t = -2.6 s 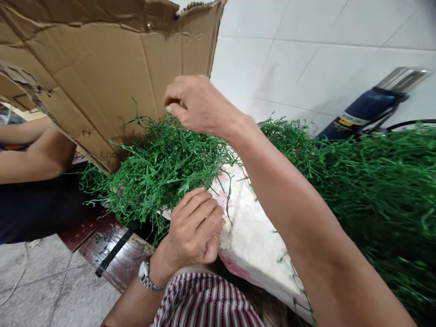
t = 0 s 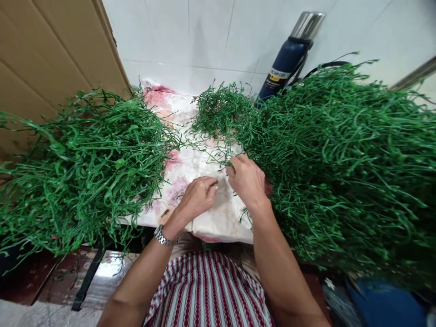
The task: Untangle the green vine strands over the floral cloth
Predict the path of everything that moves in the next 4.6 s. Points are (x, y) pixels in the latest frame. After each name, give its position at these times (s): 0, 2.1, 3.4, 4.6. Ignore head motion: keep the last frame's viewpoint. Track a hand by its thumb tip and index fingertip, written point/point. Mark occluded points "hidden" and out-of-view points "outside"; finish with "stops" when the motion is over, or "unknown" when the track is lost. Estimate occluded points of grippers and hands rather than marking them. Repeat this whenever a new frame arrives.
branched green vine sprig: (222, 156) (230, 169) (219, 203) (211, 212)
right hand: (231, 167)/(230, 166) (237, 195)/(232, 180) (232, 198)/(223, 198) (210, 204)/(216, 210)

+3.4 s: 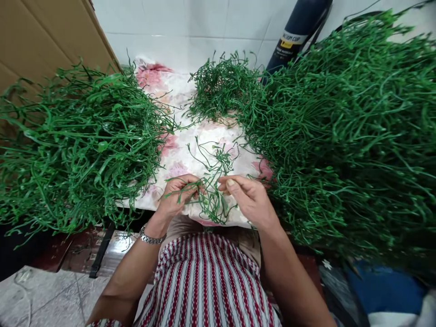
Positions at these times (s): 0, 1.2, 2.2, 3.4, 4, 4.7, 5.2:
branched green vine sprig: (211, 186) (203, 194) (195, 166) (215, 173) (229, 172) (229, 186) (234, 195)
left hand: (201, 185)/(202, 188) (200, 181)/(201, 183) (200, 170)/(197, 167) (224, 175)/(220, 176) (226, 188)/(221, 193) (218, 198)/(216, 203) (221, 204)/(218, 211)
right hand: (227, 182)/(218, 182) (202, 187)/(209, 193) (200, 182)/(195, 179) (245, 201)/(238, 196) (225, 199)/(226, 193) (230, 197)/(225, 199) (230, 206)/(233, 217)

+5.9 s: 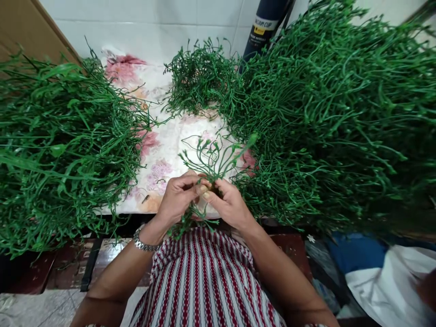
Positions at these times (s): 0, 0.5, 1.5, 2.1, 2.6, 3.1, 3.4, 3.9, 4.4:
branched green vine sprig: (211, 171) (201, 178) (205, 178) (202, 174) (200, 165) (202, 164) (208, 172) (209, 194) (210, 199)
small bunch of green vine tips: hidden hidden hidden hidden (227, 186) (238, 186) (243, 190) hidden hidden
left hand: (210, 186)/(209, 183) (207, 189)/(201, 188) (203, 188)/(204, 189) (200, 190)/(199, 198) (201, 180)/(204, 182) (197, 175)/(200, 183) (203, 181)/(196, 196) (207, 195)/(196, 211) (207, 197)/(216, 199)
right hand: (203, 191)/(201, 186) (206, 190)/(207, 196) (203, 192)/(213, 204) (204, 195)/(207, 204) (223, 182)/(218, 187) (235, 183)/(235, 193) (235, 187)/(238, 193) (232, 195)/(215, 184) (220, 195)/(215, 194)

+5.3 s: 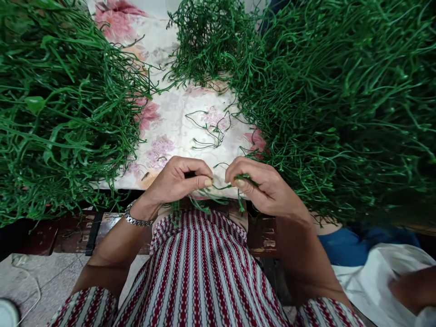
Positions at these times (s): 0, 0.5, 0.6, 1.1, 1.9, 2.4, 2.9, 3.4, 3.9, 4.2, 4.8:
branched green vine sprig: (204, 193) (208, 185) (210, 188) (210, 195) (211, 181) (209, 179) (207, 175) (205, 188) (206, 186) (206, 178) (204, 191)
small bunch of green vine tips: (244, 180) (229, 178) (231, 180) (234, 191) (238, 172) (226, 181) (227, 181) (224, 192) (228, 187) (229, 180) (227, 187)
left hand: (215, 184)/(213, 187) (219, 174)/(218, 173) (219, 175)/(218, 174) (222, 188)/(213, 196) (210, 171)/(214, 173) (214, 176)/(214, 175) (214, 178)/(210, 178) (213, 187)/(205, 195) (211, 188)/(202, 195) (213, 178)/(207, 185) (213, 185)/(203, 195)
right hand: (233, 182)/(231, 187) (212, 182)/(213, 177) (213, 181)/(216, 181) (220, 190)/(223, 198) (226, 172)/(224, 169) (213, 181)/(214, 184) (216, 180)/(214, 176) (217, 188)/(214, 190) (217, 185)/(214, 190) (216, 178)/(213, 175) (211, 190)/(214, 195)

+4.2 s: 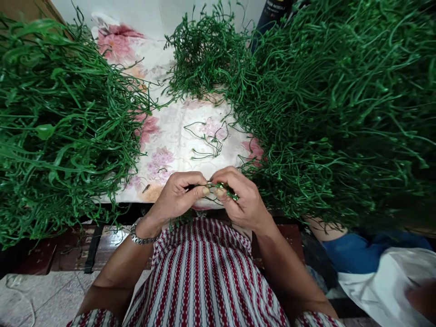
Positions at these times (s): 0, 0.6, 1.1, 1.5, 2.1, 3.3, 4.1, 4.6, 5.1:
branched green vine sprig: (206, 190) (205, 204) (194, 195) (187, 203) (188, 201) (185, 186) (188, 189) (187, 197) (187, 206)
small bunch of green vine tips: (229, 191) (227, 198) (220, 183) (213, 183) (210, 184) (208, 180) (209, 182) (208, 185) (210, 190)
left hand: (213, 189)/(207, 197) (213, 197)/(204, 207) (207, 176)/(204, 182) (204, 173)/(203, 176) (200, 172)/(201, 176) (194, 144)/(193, 144) (193, 179)/(191, 177) (196, 183)/(190, 184) (200, 197)/(181, 201)
right hand: (216, 190)/(213, 187) (211, 202)/(214, 207) (216, 180)/(212, 184) (202, 184)/(201, 178) (200, 184)/(201, 184) (192, 180)/(193, 178) (199, 183)/(197, 180) (200, 186)/(198, 184) (201, 195)/(199, 200)

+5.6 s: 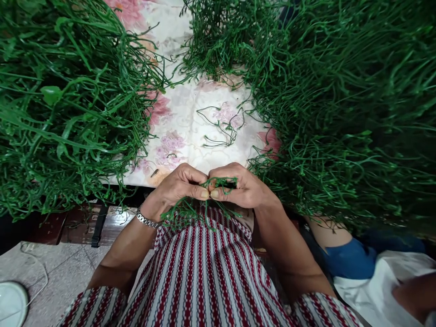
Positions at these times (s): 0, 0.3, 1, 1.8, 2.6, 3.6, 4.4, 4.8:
branched green vine sprig: (201, 202) (198, 202) (194, 191) (205, 168) (208, 174) (200, 166) (194, 180) (204, 185)
small bunch of green vine tips: (225, 183) (224, 184) (239, 174) (226, 162) (227, 167) (224, 169) hidden hidden
left hand: (214, 193)/(196, 197) (217, 196)/(196, 200) (206, 177)/(200, 183) (209, 151)/(203, 158) (210, 147)/(206, 157) (206, 143)/(205, 150) (187, 133)/(188, 142) (198, 138)/(199, 145)
right hand: (210, 195)/(219, 196) (211, 196)/(220, 196) (226, 176)/(229, 183) (212, 158)/(209, 156) (212, 169)/(212, 168) (209, 169)/(210, 167) unknown

